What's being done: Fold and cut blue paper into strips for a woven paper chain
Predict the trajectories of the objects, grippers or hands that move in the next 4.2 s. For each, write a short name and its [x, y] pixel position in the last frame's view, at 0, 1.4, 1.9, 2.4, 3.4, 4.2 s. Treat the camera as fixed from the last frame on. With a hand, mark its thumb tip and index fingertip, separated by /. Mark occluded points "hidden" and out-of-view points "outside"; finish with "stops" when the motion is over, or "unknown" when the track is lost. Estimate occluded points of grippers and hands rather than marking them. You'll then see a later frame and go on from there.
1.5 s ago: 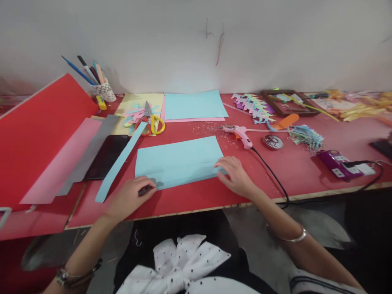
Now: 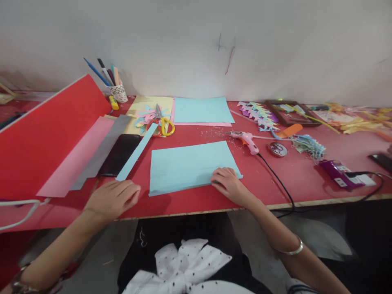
light blue paper sheet with folded edge: [192, 167] [192, 179] [181, 183] [168, 187] [146, 166] [193, 183]
right hand: [213, 181]/[211, 185] [243, 171]/[242, 183] [284, 156]/[274, 163] [193, 172]/[203, 177] [227, 152]/[218, 159] [206, 147]/[200, 150]

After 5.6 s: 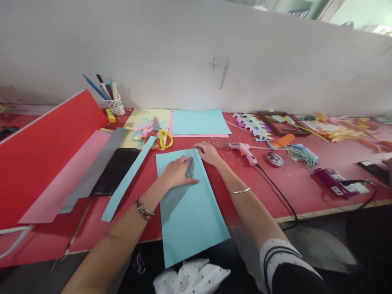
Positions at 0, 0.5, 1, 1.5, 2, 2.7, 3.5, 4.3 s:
left hand: [197, 182]/[192, 159] [198, 182]/[191, 159] [197, 182]/[191, 161] [198, 181]/[192, 162] [197, 179]/[191, 163] [196, 179]/[191, 163] [197, 161]/[195, 152] [196, 159]/[196, 151]
right hand: [200, 150]/[193, 150] [197, 151]/[192, 149] [198, 150]/[195, 151] [196, 152]/[192, 150] [195, 154]/[196, 156] [212, 188]/[206, 182] [210, 173]/[205, 166] [199, 148]/[194, 146]

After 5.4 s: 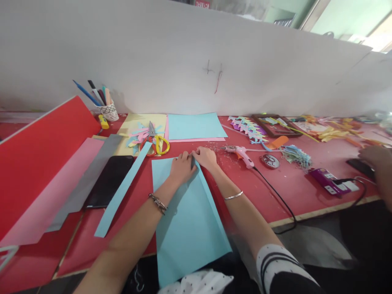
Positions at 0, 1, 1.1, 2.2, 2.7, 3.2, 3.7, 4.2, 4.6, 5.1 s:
right hand: [194, 152]/[196, 156] [194, 153]/[195, 155] [194, 153]/[194, 155] [197, 153]/[197, 158] [197, 153]/[197, 160] [197, 154]/[197, 160] [199, 154]/[199, 160] [200, 158]/[200, 165] stops

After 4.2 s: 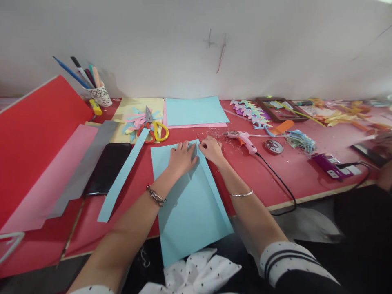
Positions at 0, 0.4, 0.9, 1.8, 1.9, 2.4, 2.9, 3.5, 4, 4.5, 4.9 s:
light blue paper sheet with folded edge: [189, 200] [188, 199] [188, 199] [188, 200] [187, 200] [187, 199] [187, 198] [188, 198] [192, 193] [195, 179] [186, 185]
left hand: [195, 156]/[194, 144] [195, 157]/[194, 145] [196, 157]/[194, 145] [196, 157]/[194, 145] [196, 157]/[194, 144] [196, 157]/[194, 145] [196, 157]/[193, 145] [197, 166]/[199, 153] [180, 165]/[174, 134] [166, 135]/[163, 138] [140, 161]/[140, 161]
right hand: [201, 145]/[201, 151] [199, 144]/[200, 151] [200, 145]/[198, 151] [201, 149]/[201, 155] [201, 149]/[201, 155] [202, 151]/[202, 157] [203, 155]/[205, 160] [203, 153]/[205, 160] [209, 147]/[204, 147] [213, 146]/[208, 142] [228, 161]/[225, 157]

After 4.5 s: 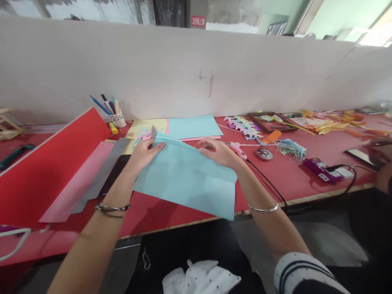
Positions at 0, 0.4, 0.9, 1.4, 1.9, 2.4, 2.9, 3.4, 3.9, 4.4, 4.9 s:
light blue paper sheet with folded edge: [187, 177] [181, 184] [190, 184] [184, 192] [181, 194] [180, 191] [183, 189] [185, 190] [197, 170] [195, 139] [182, 140]
scissors with yellow and red handles: [155, 134] [155, 134] [155, 134] [155, 134] [152, 135] [157, 132] [171, 112] [178, 158] [203, 132] [232, 103] [220, 108]
long light blue paper strip: [131, 178] [131, 178] [131, 178] [131, 178] [131, 178] [131, 178] [131, 178] [142, 169] [138, 155] [131, 163] [131, 163]
left hand: [165, 144]/[163, 146] [145, 163]/[145, 165] [174, 176]/[178, 160] [186, 201]/[185, 181] [185, 203]/[185, 184] [182, 202]/[185, 184] [163, 195]/[164, 178] [136, 179]/[141, 173] [131, 167]/[133, 162] [173, 182]/[181, 177] [195, 168]/[188, 185]
right hand: [200, 150]/[197, 148] [217, 165]/[215, 162] [221, 159]/[224, 168] [217, 169]/[217, 172] [153, 148]/[156, 144] [158, 140]/[160, 140] [177, 126]/[178, 129] [187, 166]/[185, 162] [205, 148]/[207, 147] [204, 123]/[213, 124] [198, 126]/[206, 128]

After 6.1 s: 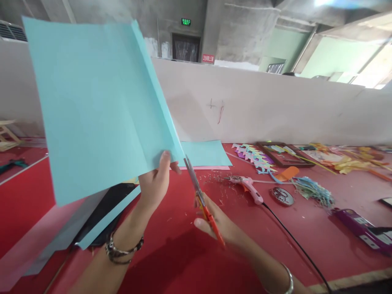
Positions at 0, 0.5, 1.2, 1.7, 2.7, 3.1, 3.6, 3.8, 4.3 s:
light blue paper sheet with folded edge: [104, 110] [110, 136] [130, 110] [144, 118] [172, 123] [167, 126] [168, 125] [169, 123] [168, 119]
left hand: [169, 151]/[174, 162] [170, 157]/[166, 153] [180, 161]/[178, 154] [188, 164]/[185, 176] [194, 165]/[193, 181] [194, 166]/[193, 182] [195, 167]/[194, 182] [195, 168]/[194, 182] [195, 170]/[198, 179]
right hand: [193, 220]/[196, 211] [191, 208]/[202, 200] [197, 203]/[206, 210] [200, 202]/[204, 213] [202, 221]/[195, 213] [203, 216]/[199, 215] [207, 211]/[202, 215] [208, 209]/[202, 216] [207, 210]/[205, 217]

